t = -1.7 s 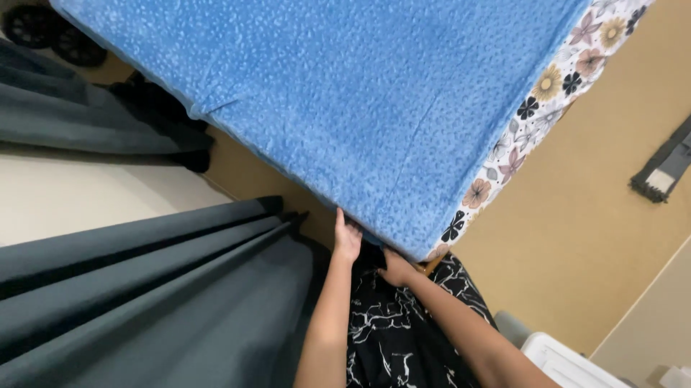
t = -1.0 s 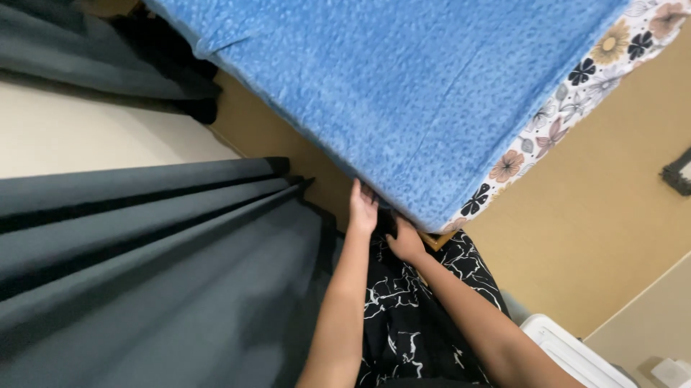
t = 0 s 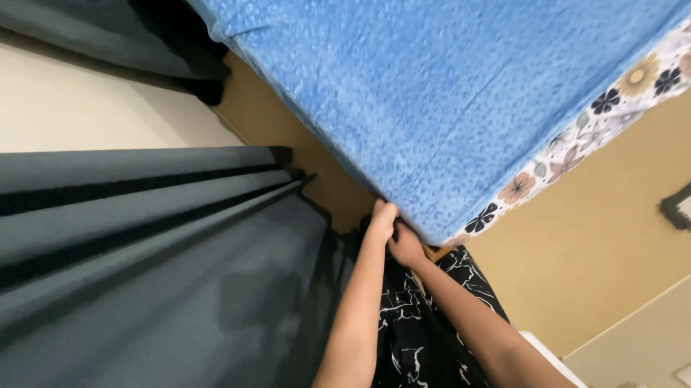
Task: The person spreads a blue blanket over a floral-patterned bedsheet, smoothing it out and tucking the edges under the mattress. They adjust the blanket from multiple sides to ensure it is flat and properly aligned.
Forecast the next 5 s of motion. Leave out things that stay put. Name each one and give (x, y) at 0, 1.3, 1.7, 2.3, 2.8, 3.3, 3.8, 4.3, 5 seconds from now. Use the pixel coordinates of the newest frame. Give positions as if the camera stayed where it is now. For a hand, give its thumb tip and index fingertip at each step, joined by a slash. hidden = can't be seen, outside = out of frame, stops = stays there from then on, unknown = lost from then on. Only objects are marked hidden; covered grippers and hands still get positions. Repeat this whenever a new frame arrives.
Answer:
blue fleece blanket: (437, 75) (441, 50) (429, 41) (420, 49) outside outside (371, 15) (371, 24) (392, 4)
left hand: (398, 202)/(400, 190) (387, 200)/(376, 199) (346, 152)/(336, 138) (330, 154)/(330, 143) outside outside (294, 110)/(293, 110) (298, 88)/(298, 92) (304, 94)/(300, 100)
right hand: (387, 235)/(392, 213) (371, 238)/(379, 217) (362, 224)/(386, 195) (361, 209)/(379, 209) (300, 148)/(297, 115) (311, 165)/(308, 145) (322, 180)/(341, 155) (337, 193)/(349, 170) (337, 192)/(352, 179)

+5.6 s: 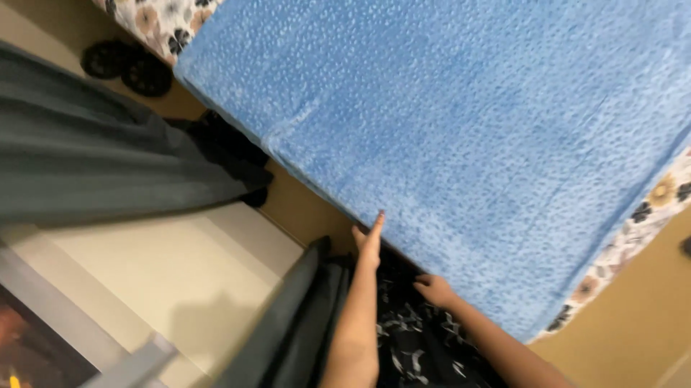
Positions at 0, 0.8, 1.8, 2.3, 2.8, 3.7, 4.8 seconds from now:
blue fleece blanket: (453, 119) (432, 112) (406, 124) (405, 131) (412, 128) (380, 81) (366, 104)
left hand: (382, 216)/(356, 222) (296, 189)/(311, 190) (294, 162)/(313, 157) (304, 172)/(307, 180) (301, 174)/(316, 175) (220, 112)/(196, 108) (207, 106)/(196, 105)
right hand: (416, 284)/(418, 279) (361, 246)/(365, 222) (347, 239)/(356, 213) (333, 236)/(341, 214) (338, 228)/(346, 204) (291, 183)/(301, 172) (277, 187)/(295, 172)

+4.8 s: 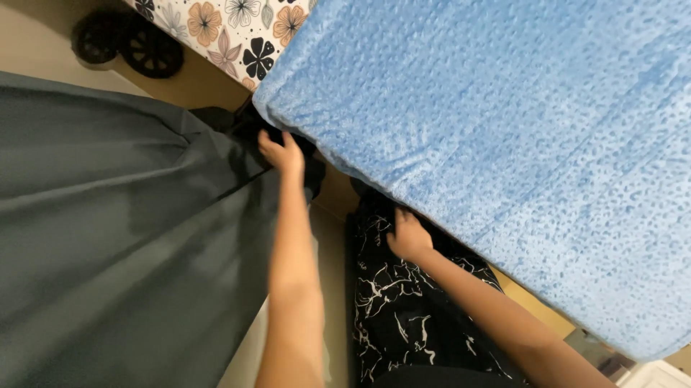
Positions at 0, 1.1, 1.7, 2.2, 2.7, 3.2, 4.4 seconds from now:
blue fleece blanket: (507, 135) (513, 115) (500, 106) (485, 94) (483, 92) (467, 88) (477, 99)
left hand: (285, 134)/(270, 132) (335, 150)/(348, 143) (356, 168)/(355, 159) (331, 155)/(348, 145) (318, 145)/(319, 143) (273, 117)/(285, 113) (281, 112)/(288, 110)
right hand: (389, 234)/(402, 209) (390, 228)/(391, 199) (360, 206)/(371, 176) (367, 205)/(373, 176) (326, 187)/(326, 164) (318, 177)/(326, 142) (340, 189)/(331, 164)

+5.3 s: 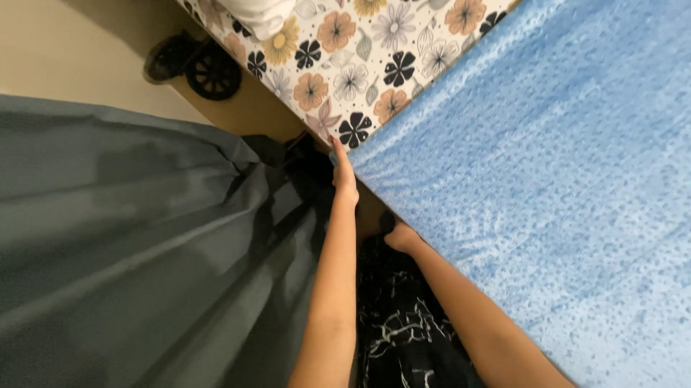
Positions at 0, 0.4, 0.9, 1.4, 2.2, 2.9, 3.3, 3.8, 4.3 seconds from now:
blue fleece blanket: (561, 189) (569, 181) (592, 179) (586, 211) (562, 224) (645, 236) (674, 225) outside (682, 249)
left hand: (333, 141)/(343, 155) (318, 149)/(348, 156) (336, 141)/(352, 133) (349, 166)/(342, 158) (447, 275)/(441, 255) (623, 352)/(633, 315) (632, 359)/(636, 308) (635, 366)/(665, 341) outside
right hand: (389, 236)/(396, 205) (386, 230)/(393, 201) (394, 245)/(401, 215) (431, 286)/(429, 260) outside outside/(666, 386) outside outside outside

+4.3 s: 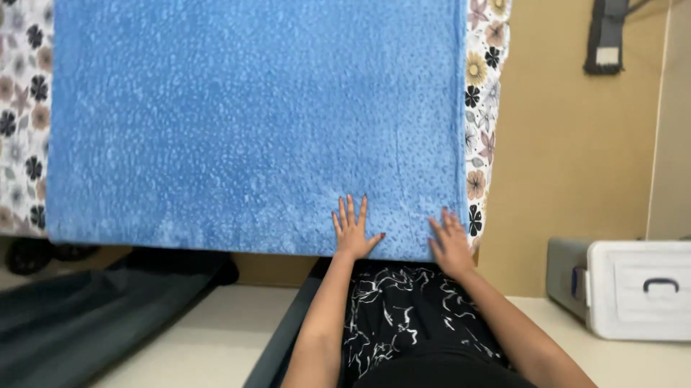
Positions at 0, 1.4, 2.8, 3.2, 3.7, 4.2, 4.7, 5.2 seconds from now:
blue fleece blanket: (265, 119) (341, 151) stops
floral bedsheet: (483, 119) (483, 119) (487, 15) (475, 19) (487, 9) (484, 26) (477, 44) (488, 45)
left hand: (385, 236)/(363, 198) (489, 232)/(455, 232) (461, 172)/(459, 165) (469, 226)/(461, 221) (460, 212)/(446, 199) (458, 214)/(450, 194) (470, 224)/(467, 205) (467, 229)/(442, 199)
right hand: (428, 241)/(431, 217) (524, 193)/(515, 193) (501, 23)/(489, 33) (495, 16)/(479, 33) outside/(472, 17) (504, 20)/(496, 31) (483, 121)/(479, 136) (479, 98)/(454, 118)

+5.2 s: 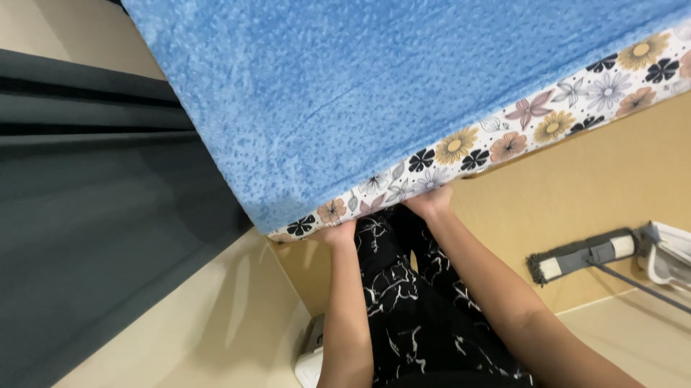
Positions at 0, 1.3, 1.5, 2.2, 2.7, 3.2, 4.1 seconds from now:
floral bedsheet: (497, 135) (510, 135) (521, 128) (612, 85) (615, 88) (664, 64) (661, 52)
left hand: (298, 226)/(320, 187) (320, 231)/(346, 217) (344, 221)/(370, 210) (437, 161)/(427, 156) (439, 166)/(430, 160) (522, 130)/(518, 134) (563, 100)/(564, 97)
right hand: (444, 167)/(412, 153) (502, 192)/(477, 187) (539, 174)/(504, 167) (650, 83)/(581, 90) (632, 97)/(589, 108) outside outside

